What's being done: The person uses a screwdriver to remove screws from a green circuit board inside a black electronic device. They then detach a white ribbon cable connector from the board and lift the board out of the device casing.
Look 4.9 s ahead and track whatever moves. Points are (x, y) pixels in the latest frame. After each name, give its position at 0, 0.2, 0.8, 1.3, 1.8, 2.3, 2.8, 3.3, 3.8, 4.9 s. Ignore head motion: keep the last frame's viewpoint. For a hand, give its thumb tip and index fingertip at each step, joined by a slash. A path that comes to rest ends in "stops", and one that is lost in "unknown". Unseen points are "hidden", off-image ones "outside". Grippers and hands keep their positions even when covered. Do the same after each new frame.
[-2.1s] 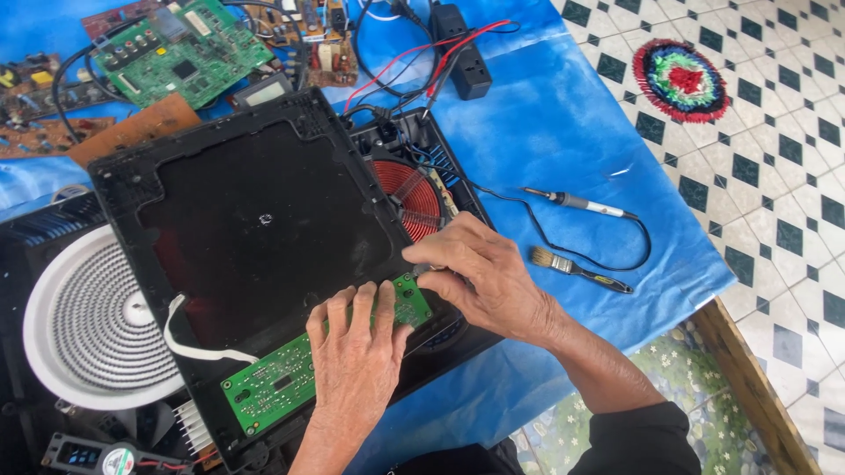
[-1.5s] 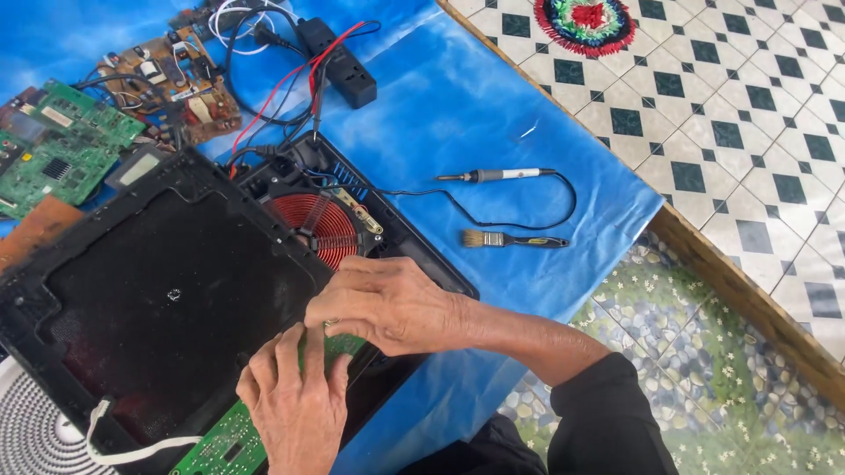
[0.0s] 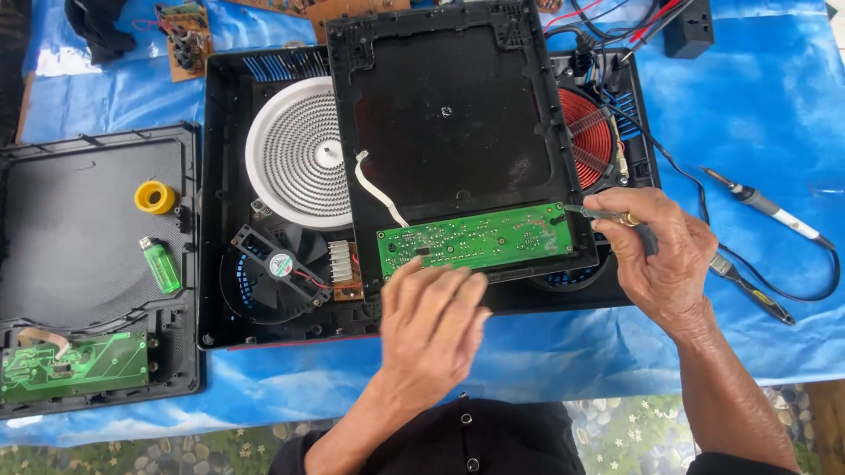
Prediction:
clear-handled screwdriver: (607, 215) (639, 212) (636, 212) (648, 207) (669, 199) (657, 202) (668, 196) (615, 168) (630, 171) hidden
soldering iron: (768, 208) (768, 208) (768, 208) (768, 208) (768, 208) (768, 208) (768, 208) (768, 208) (768, 208) (750, 270)
white ribbon cable: (375, 193) (375, 193) (375, 193) (377, 194) (375, 184) (374, 185) (393, 186) (374, 184) stops
left hand: (487, 309)/(480, 280) (411, 311)/(399, 291) (330, 251)/(323, 231) (356, 169)/(364, 148) (362, 138)/(355, 141) (355, 146)/(369, 130) (377, 161)/(411, 140) (328, 149)/(324, 125) (335, 165)/(334, 157) (300, 233)/(298, 214)
right hand: (597, 222)/(601, 201) (646, 211)/(653, 199) (659, 217)/(680, 194) (664, 217)/(679, 189) (679, 208)/(704, 192) (661, 211)/(691, 192) (672, 209)/(694, 184) (597, 171)/(594, 165) (612, 174)/(610, 169) (757, 285)/(762, 270)

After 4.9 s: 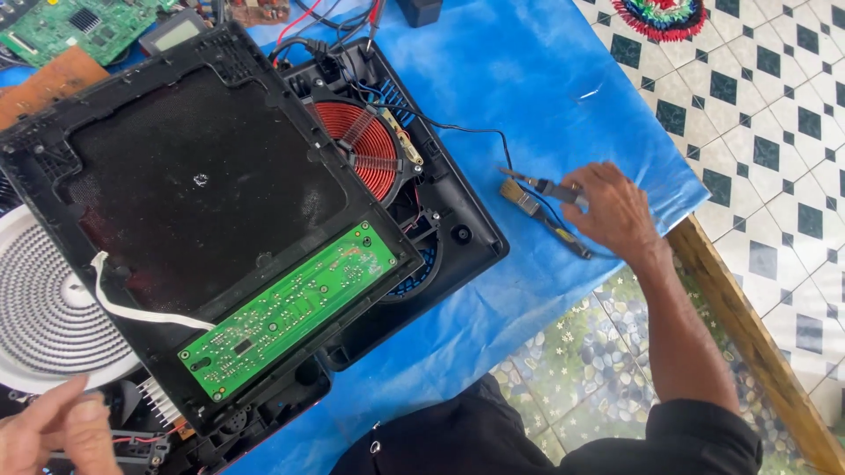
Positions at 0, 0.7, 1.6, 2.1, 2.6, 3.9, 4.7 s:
black cooktop cover with green circuit board: (218, 222) (218, 222) (218, 222) (218, 222) (218, 222) (240, 216) (276, 143)
clear-handled screwdriver: hidden hidden hidden (559, 198) (396, 178) (369, 160) (462, 52)
soldering iron: (557, 191) (535, 207) (517, 232) (524, 252) stops
white ribbon cable: (132, 313) (132, 313) (132, 313) (132, 313) (132, 313) (132, 313) (180, 237)
small paintbrush: (544, 219) (507, 276) (490, 296) stops
left hand: (88, 399)/(77, 376) (114, 419)/(107, 398) (127, 411)/(118, 388) (129, 394)/(119, 381) (112, 327)/(89, 306) (141, 321)/(130, 297) (138, 284)/(110, 220)
right hand: (568, 200)/(567, 186) (533, 221)/(539, 201) (519, 240)/(523, 219) (536, 202)/(536, 185) (374, 193)/(382, 174) (363, 172)/(368, 166) (436, 63)/(445, 62)

